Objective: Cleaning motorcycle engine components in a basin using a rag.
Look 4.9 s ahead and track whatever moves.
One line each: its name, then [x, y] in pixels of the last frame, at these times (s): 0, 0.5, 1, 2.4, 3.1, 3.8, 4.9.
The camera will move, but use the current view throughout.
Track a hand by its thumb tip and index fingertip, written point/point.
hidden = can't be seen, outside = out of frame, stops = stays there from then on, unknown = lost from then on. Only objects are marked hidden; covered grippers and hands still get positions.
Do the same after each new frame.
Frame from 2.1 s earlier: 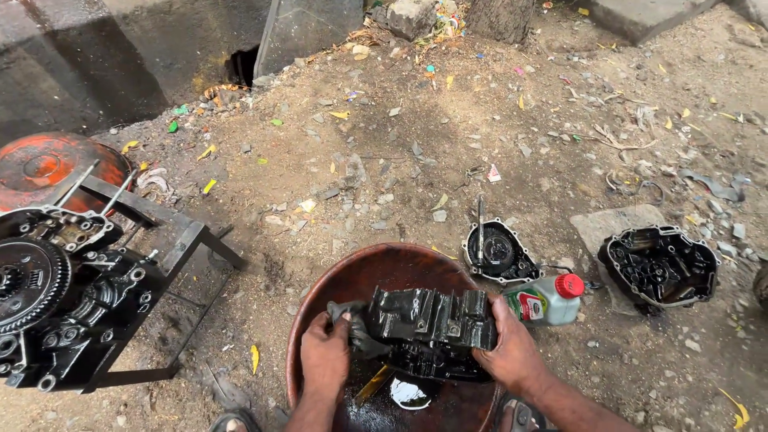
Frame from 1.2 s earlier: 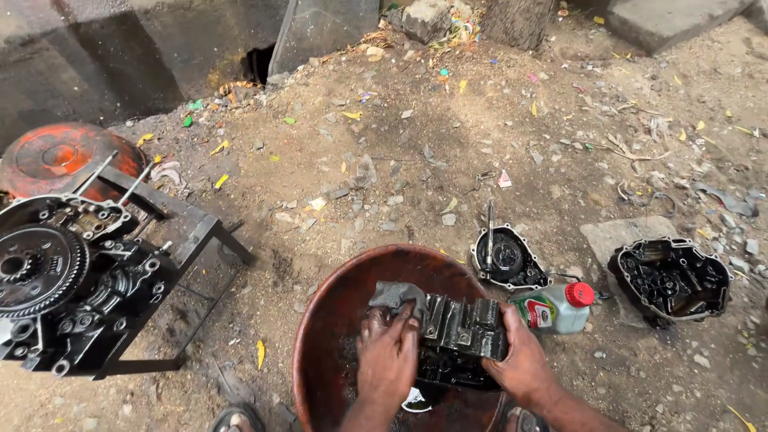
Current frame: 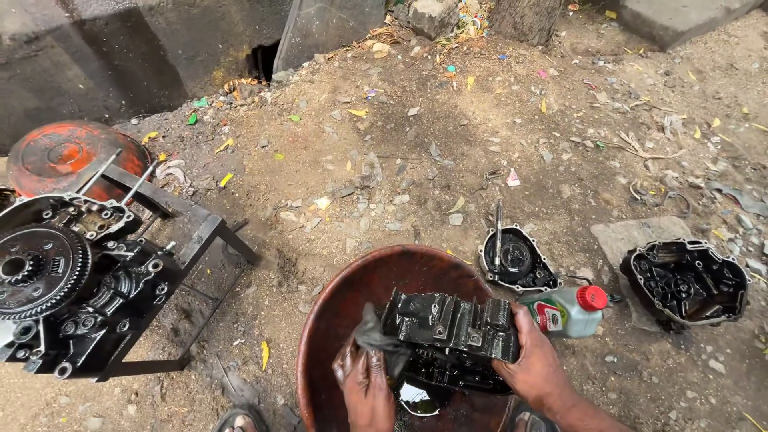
dark grey rag: [377, 335] [396, 298] [393, 310] [406, 323] [417, 329] [421, 326] [364, 316]
left hand: [377, 350]/[392, 345] [394, 308]/[380, 291] [404, 319]/[386, 300] [418, 371]/[421, 325] [414, 362]/[428, 322] [419, 369]/[424, 327] [363, 315]/[364, 316]
right hand: [492, 355]/[500, 309] [492, 356]/[499, 306] [493, 355]/[501, 305] [504, 347]/[510, 296] [503, 351]/[504, 307] [500, 352]/[504, 303] [525, 360]/[547, 303]

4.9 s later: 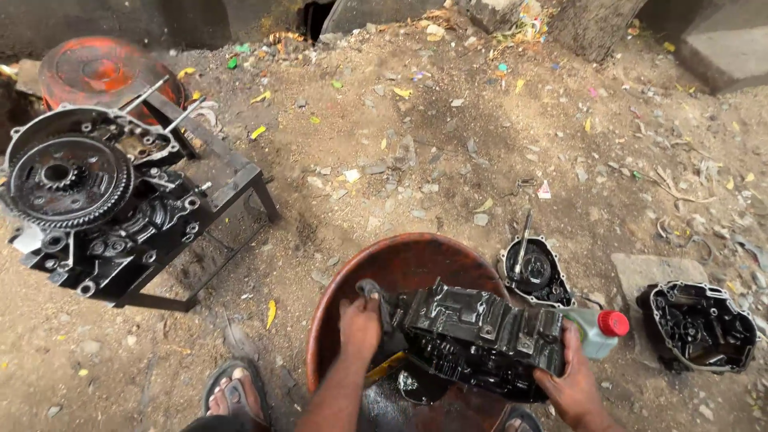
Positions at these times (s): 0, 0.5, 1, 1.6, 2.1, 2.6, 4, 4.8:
black engine crankcase half: [476, 340] [502, 356] [512, 345] [523, 347] [518, 350] [519, 338] [493, 341] [503, 344]
dark grey rag: [376, 302] [419, 316] [436, 288] [433, 294] [429, 297] [443, 282] [426, 292] [414, 333]
left hand: [376, 301]/[375, 303] [425, 327]/[428, 317] [439, 296]/[437, 283] [438, 305]/[437, 293] [418, 304]/[429, 309] [461, 309]/[459, 291] [432, 280]/[426, 298] [405, 334]/[405, 311]
right hand: [535, 375]/[567, 323] [554, 380]/[572, 331] [555, 379]/[578, 326] [577, 388]/[592, 335] [574, 385]/[585, 335] [564, 374]/[586, 324] [546, 376]/[570, 325] [563, 375]/[573, 331]

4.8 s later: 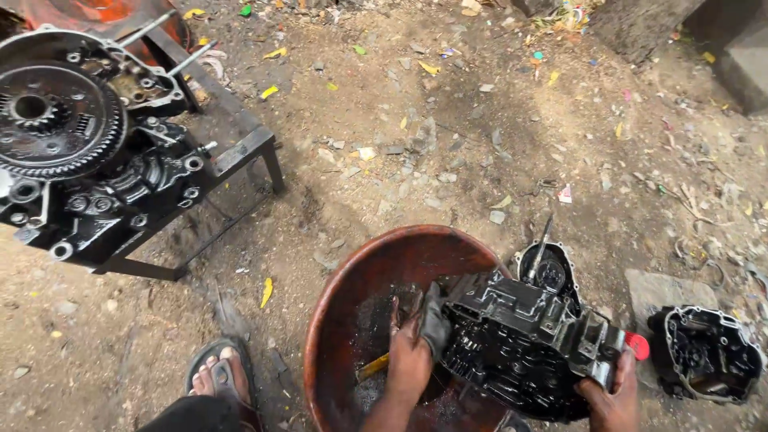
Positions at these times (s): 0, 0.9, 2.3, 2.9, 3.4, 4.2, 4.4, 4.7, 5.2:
black engine crankcase half: [522, 342] [521, 343] [492, 343] [494, 341] [496, 348] [500, 347] [499, 346] [498, 354] [500, 345]
dark grey rag: [433, 322] [447, 281] [407, 302] [432, 323] [435, 318] [479, 317] [498, 316] [505, 309] [496, 296]
left hand: [424, 321]/[426, 297] [455, 300]/[456, 295] [423, 346]/[414, 312] [448, 379]/[462, 327] [442, 350]/[448, 318] [505, 352]/[511, 324] [500, 352]/[505, 320] [518, 325]/[505, 307] [503, 312]/[496, 297]
right hand: [584, 382]/[600, 339] [569, 387]/[589, 338] [549, 375]/[575, 332] [540, 380]/[574, 332] [537, 380]/[562, 330] [533, 367]/[557, 326] [529, 370]/[555, 328] [525, 372]/[549, 331] [524, 360]/[551, 321]

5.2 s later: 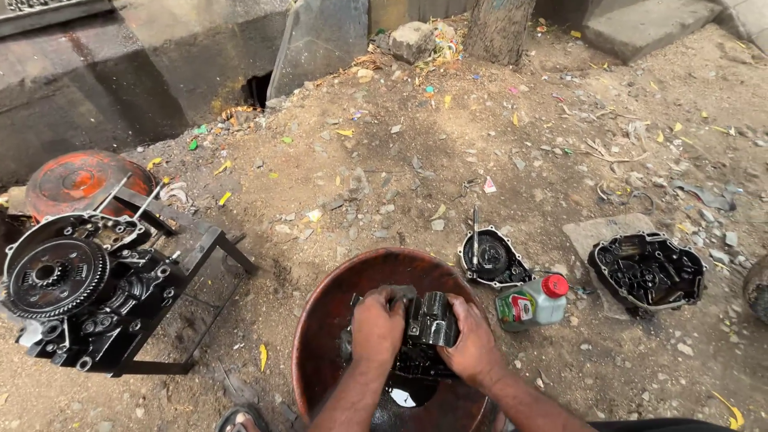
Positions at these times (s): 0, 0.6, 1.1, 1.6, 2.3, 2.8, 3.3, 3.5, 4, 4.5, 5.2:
black engine crankcase half: [415, 332] [421, 335] [420, 337] [419, 321] [425, 305] [432, 317] [432, 327] [431, 334] [432, 331] [426, 325] [417, 330]
dark grey rag: [396, 295] [403, 310] [409, 318] [397, 302] [410, 282] [426, 301] [431, 306] [425, 301] [425, 291] [433, 289] [418, 302]
left hand: [403, 305]/[399, 295] [398, 339]/[404, 313] [411, 327]/[420, 305] [402, 329]/[407, 298] [405, 313]/[408, 290] [414, 323]/[423, 294] [427, 319]/[433, 299] [427, 314]/[438, 289] [424, 301]/[424, 287] [445, 300]/[448, 278] [434, 335]/[440, 316]
right hand: [438, 337]/[448, 299] [439, 342]/[448, 300] [448, 349]/[457, 304] [452, 299]/[455, 269] [453, 281]/[457, 269] [469, 297]/[464, 285] unknown

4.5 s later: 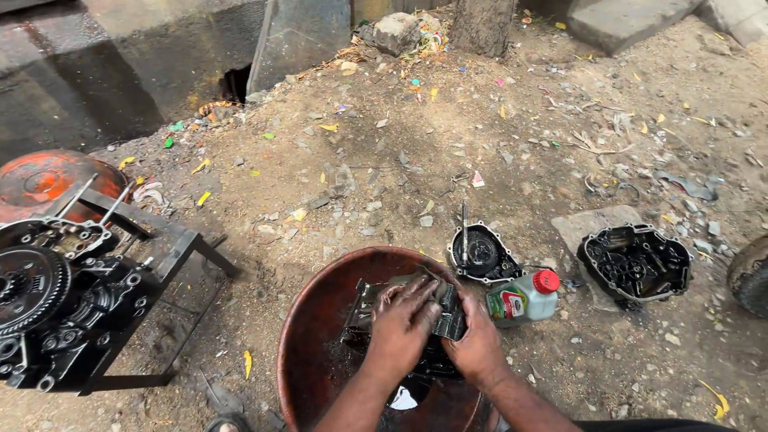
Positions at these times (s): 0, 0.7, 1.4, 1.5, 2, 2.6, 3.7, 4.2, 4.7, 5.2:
black engine crankcase half: [410, 324] [401, 329] [397, 331] [396, 329] [403, 331] [395, 323] [407, 327] [411, 325] [414, 320] [410, 314]
dark grey rag: [418, 288] [401, 302] [391, 301] [391, 304] [375, 301] [367, 296] [387, 309] [392, 300] [388, 296] [419, 290]
left hand: [430, 300]/[433, 276] [417, 337]/[424, 317] [389, 316]/[402, 308] [402, 333]/[414, 322] [380, 328]/[384, 309] [384, 317]/[366, 298] [396, 327]/[405, 320] [408, 316]/[391, 299] [405, 311]/[389, 291] [427, 305]/[410, 290]
right hand: [442, 327]/[456, 286] [431, 329]/[443, 290] [419, 330]/[433, 289] [415, 331]/[430, 289] [407, 330]/[422, 290] [401, 333]/[414, 290] [406, 331]/[424, 289] [416, 329]/[432, 291] [418, 322]/[438, 287] [430, 315]/[450, 284]

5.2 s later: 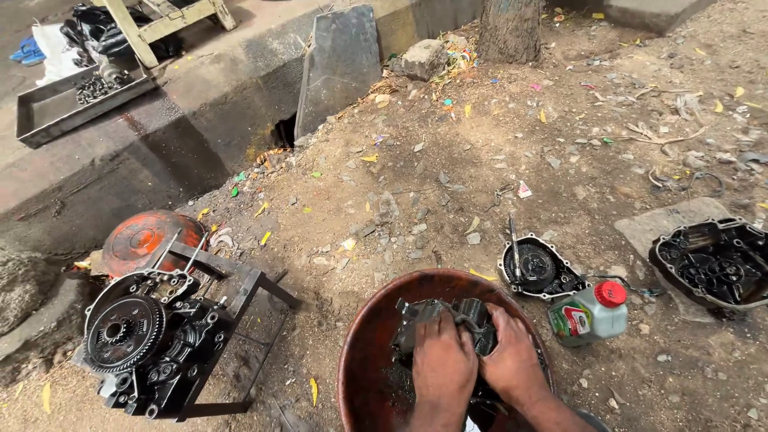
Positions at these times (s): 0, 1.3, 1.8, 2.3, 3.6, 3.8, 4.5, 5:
black engine crankcase half: [449, 341] [450, 348] [459, 342] [459, 349] [471, 350] [476, 345] [489, 350] [476, 367]
dark grey rag: [454, 316] [445, 328] [465, 327] [448, 324] [441, 348] [421, 352] [447, 328] [420, 364]
left hand: [463, 330]/[444, 316] [457, 342]/[436, 325] [466, 347]/[462, 316] [448, 332]/[452, 314] [412, 345]/[421, 337] [368, 342]/[373, 335] [447, 343]/[437, 310] [453, 404]/[430, 368]
right hand: [469, 340]/[487, 306] [472, 347]/[493, 311] [492, 342]/[508, 307] [488, 350]/[501, 309] [496, 351]/[508, 312] [503, 349]/[514, 306] [524, 366]/[540, 314] [509, 376]/[513, 328]

